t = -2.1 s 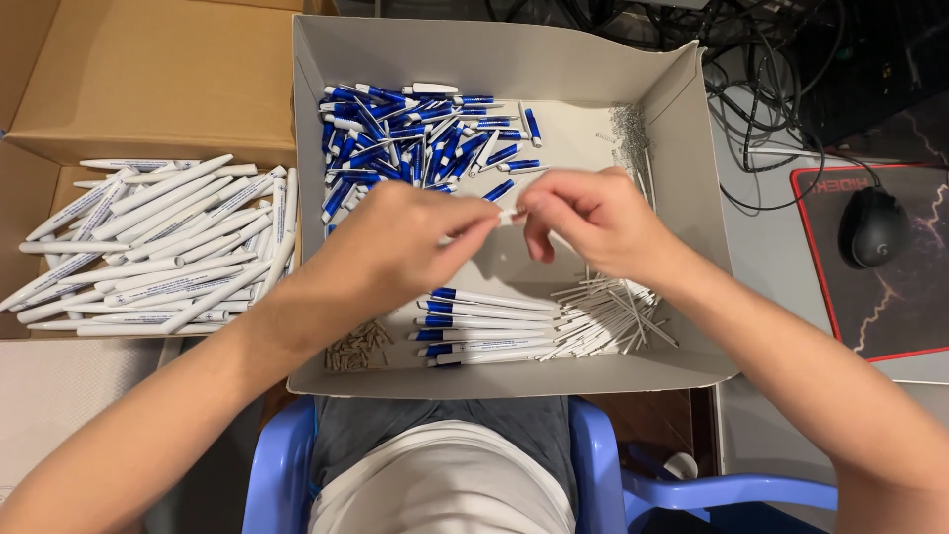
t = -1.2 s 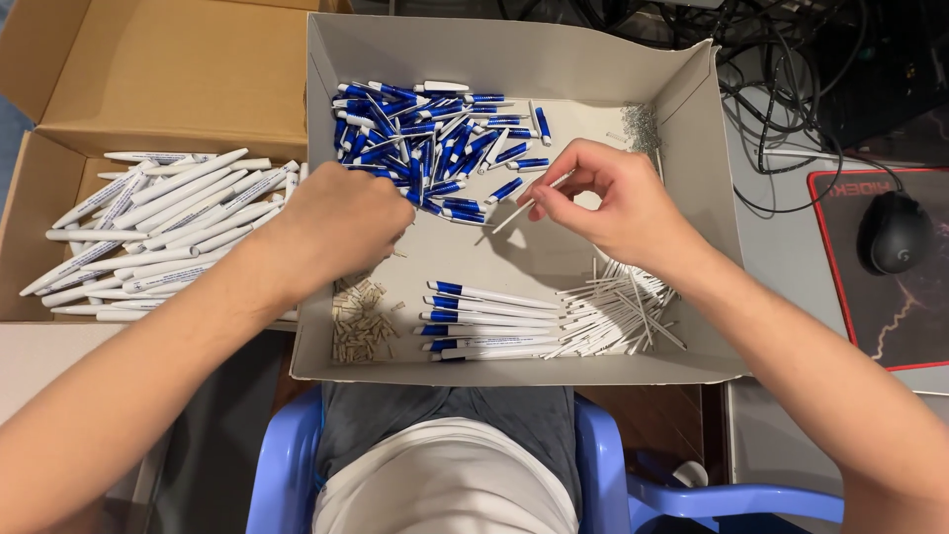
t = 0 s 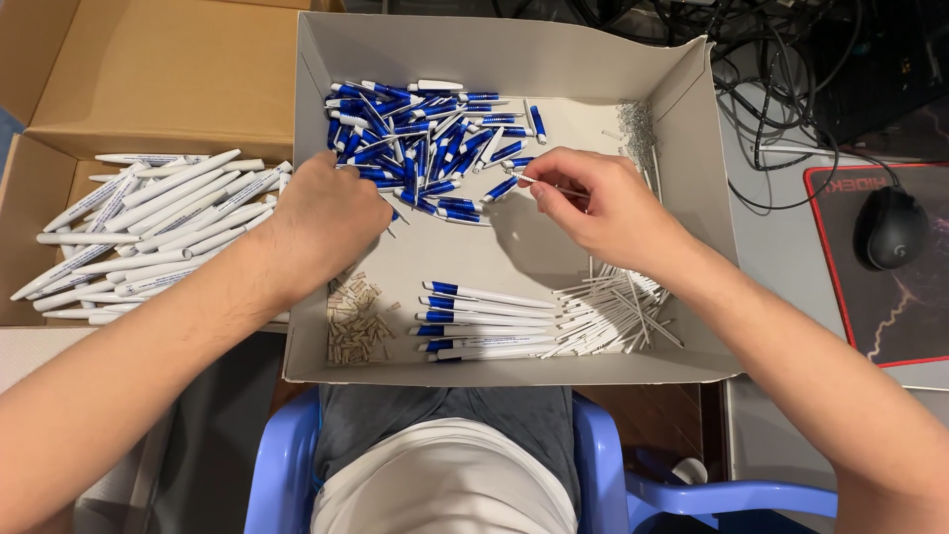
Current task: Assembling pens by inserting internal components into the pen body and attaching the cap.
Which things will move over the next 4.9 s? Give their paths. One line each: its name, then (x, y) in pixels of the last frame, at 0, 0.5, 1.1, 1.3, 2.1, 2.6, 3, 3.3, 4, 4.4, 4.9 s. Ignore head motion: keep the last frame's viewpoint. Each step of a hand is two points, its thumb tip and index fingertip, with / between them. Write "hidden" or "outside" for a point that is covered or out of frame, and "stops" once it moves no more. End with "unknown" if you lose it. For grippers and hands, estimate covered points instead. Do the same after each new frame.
thin white ink refill: (552, 185) (549, 187) (547, 192) (547, 192) (545, 193) (551, 181) (547, 163) (519, 168) (525, 170) hidden hidden
white printed pen barrel: hidden hidden hidden hidden hidden (244, 94) (416, 153) (431, 164) (456, 183) (409, 122) (400, 122)
small beige plastic insert: hidden hidden hidden hidden (409, 260) (409, 260) (409, 260) (409, 260) (409, 260) (409, 260) (426, 224)
left hand: (335, 221)/(347, 234) (331, 220)/(344, 233) (346, 226)/(350, 235) (373, 244)/(374, 244) (235, 292)/(202, 295) (300, 118)/(274, 92) (418, 166)/(406, 154) (426, 176)/(414, 169) (454, 196)/(466, 189) (420, 157)/(412, 138) (400, 164)/(416, 156)
right hand: (543, 189)/(526, 190) (544, 189)/(529, 198) (542, 191)/(526, 199) (541, 194)/(525, 201) (535, 195)/(528, 207) (533, 180)/(520, 179) (542, 163)/(526, 160) (539, 169)/(521, 164) (534, 176)/(492, 117) (437, 269)/(435, 253) (406, 251)/(431, 255)

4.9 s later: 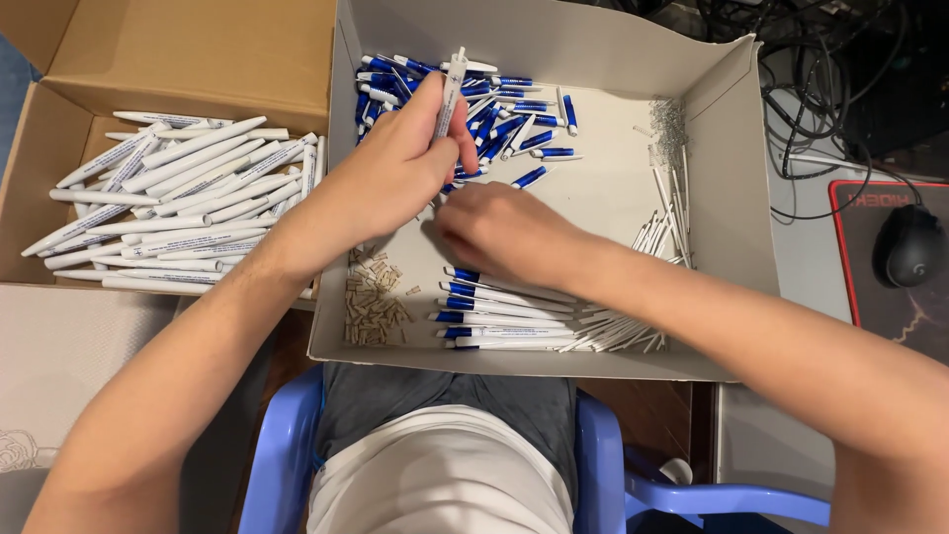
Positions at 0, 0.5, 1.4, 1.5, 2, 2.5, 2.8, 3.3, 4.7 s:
white printed pen barrel: (448, 101) (457, 116) (440, 87) (453, 73) (465, 118) (464, 116) (475, 126) (488, 128) (496, 138)
blue pen cap with white clip: (528, 178) (537, 164) (556, 131) (573, 133) (562, 165) (554, 163) (550, 172) (550, 176) (559, 172)
small beige plastic insert: (462, 209) (486, 169) (486, 130) (510, 119) (521, 150) (526, 151) (529, 174) (529, 178) hidden
left hand: (444, 145)/(460, 137) (489, 176)/(448, 155) (476, 133)/(443, 125) (507, 122)/(457, 114) (514, 152)/(466, 152) (517, 149)/(458, 150) (521, 163)/(461, 156) (522, 178)/(473, 157) (526, 180)/(497, 176)
right hand: (435, 235)/(459, 241) (492, 174)/(501, 159) (560, 130)/(563, 109) (586, 128)/(573, 91) (566, 173)/(549, 165) (561, 170)/(548, 153) (552, 186)/(546, 165) (553, 190)/(548, 168) (552, 195)/(551, 173)

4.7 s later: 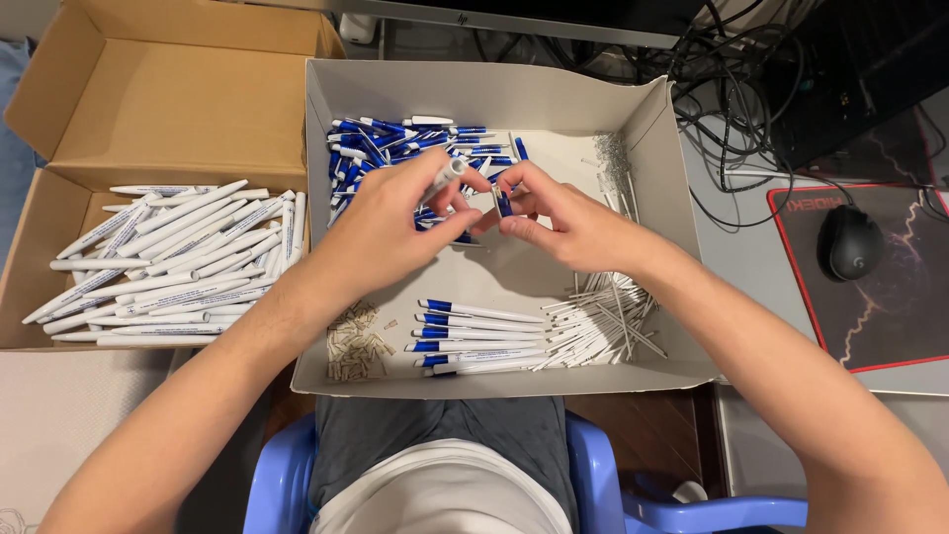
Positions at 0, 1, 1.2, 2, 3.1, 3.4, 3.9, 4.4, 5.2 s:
white printed pen barrel: (440, 181) (464, 194) (467, 202) (464, 191) (448, 188) (452, 192) (455, 197) (459, 205) (461, 208)
blue pen cap with white clip: (503, 205) (501, 220) (498, 222) (498, 226) (517, 169) (513, 174) (511, 181) (509, 195) (519, 204)
left hand: (472, 214)/(444, 212) (493, 224)/(470, 221) (483, 224)/(464, 226) (476, 226)/(475, 217) (453, 185)/(466, 178) (456, 188)/(470, 184) (461, 197)/(471, 189) (465, 205)/(478, 193) (465, 214)/(486, 195)
right hand: (501, 225)/(497, 206) (499, 239)/(497, 221) (496, 241)/(494, 225) (494, 241)/(494, 225) (526, 173)/(515, 156) (521, 179)/(512, 164) (515, 187)/(504, 172) (515, 192)/(509, 209) (532, 225)/(516, 179)

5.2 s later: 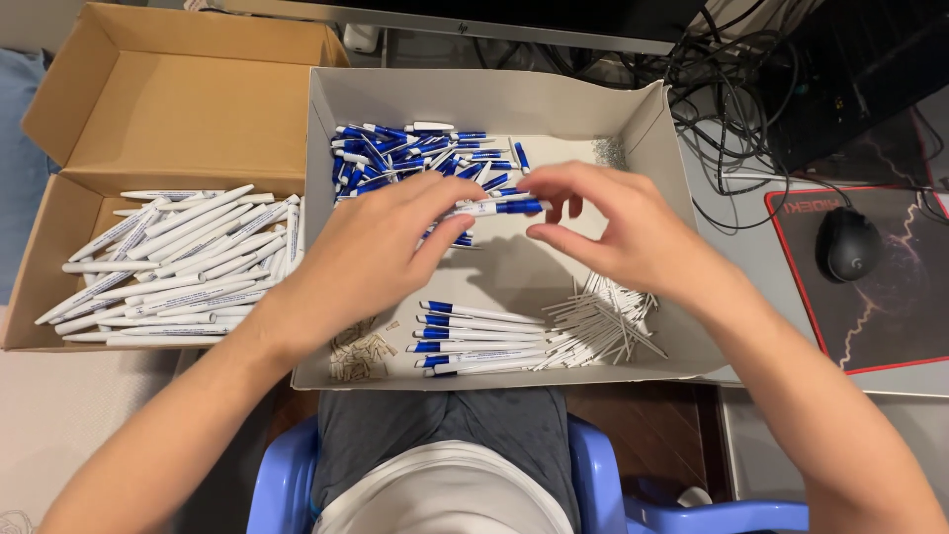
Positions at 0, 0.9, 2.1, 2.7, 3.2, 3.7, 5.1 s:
white printed pen barrel: (463, 211) (461, 241) (461, 246) stops
blue pen cap with white clip: (519, 206) (522, 236) (523, 244) stops
left hand: (467, 216)/(487, 198) (455, 249)/(470, 233) (456, 251)/(473, 236) stops
right hand: (532, 228)/(516, 183) (522, 258)/(514, 221) (530, 240)/(515, 240) (529, 250)/(519, 237) (527, 258)/(516, 235) (527, 240)/(521, 257) (524, 246)/(520, 252)

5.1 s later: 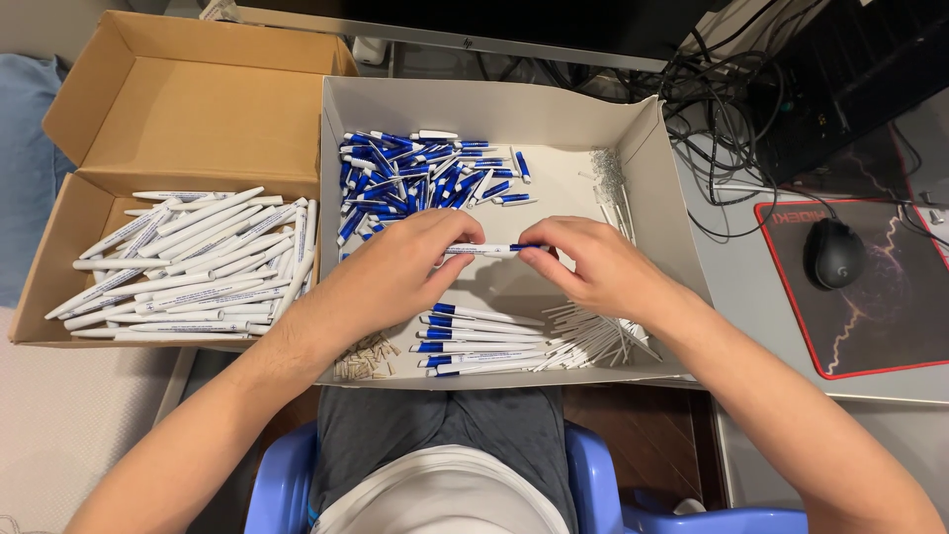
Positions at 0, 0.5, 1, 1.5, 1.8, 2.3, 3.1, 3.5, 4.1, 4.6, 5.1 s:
white printed pen barrel: (467, 249) (466, 248) (466, 250) (467, 252) (470, 252) (481, 253) (507, 247) (502, 260) (486, 309) (497, 305) (497, 305)
blue pen cap with white clip: (525, 248) (522, 248) (525, 251) (522, 252) (527, 249) (524, 255) (515, 166) (468, 216) (433, 292) (440, 297) (440, 297)
left hand: (466, 256)/(477, 241) (465, 258)/(478, 242) (463, 259)/(476, 243) (466, 261)/(477, 247) (470, 254)/(478, 252) (471, 256)/(485, 258) (463, 240)/(476, 247) (369, 235)/(382, 230) (361, 267)/(360, 278) (350, 269)/(352, 284) (353, 270)/(354, 285)
right hand: (527, 246)/(523, 252) (530, 258)/(522, 242) (524, 264)/(519, 242) (528, 248)/(531, 265) (527, 254)/(514, 237) (530, 251)/(534, 277) (517, 194)/(508, 134) (479, 227)/(445, 187) (450, 300)/(436, 285) (595, 264)/(608, 266) (609, 267)/(624, 287)

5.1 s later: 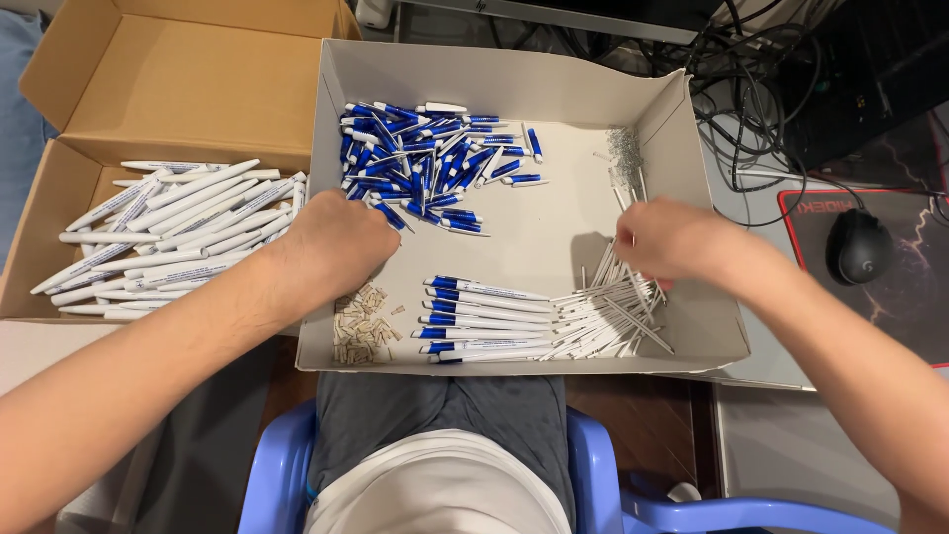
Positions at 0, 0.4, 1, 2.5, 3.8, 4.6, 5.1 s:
thin white ink refill: hidden (579, 187) hidden (508, 207) (475, 211) (480, 209) (474, 198)
left hand: (353, 248)/(354, 264) (494, 217)/(512, 173) (502, 178)/(503, 178) (470, 215)/(475, 220) (480, 213)/(483, 211) (486, 208)/(486, 200) (489, 205)/(491, 195)
right hand: (622, 253)/(637, 274) (618, 146)/(605, 151) (608, 137)/(604, 142) (562, 191)/(543, 182) (568, 224)/(563, 214) (514, 228)/(504, 207) (529, 198)/(521, 181)

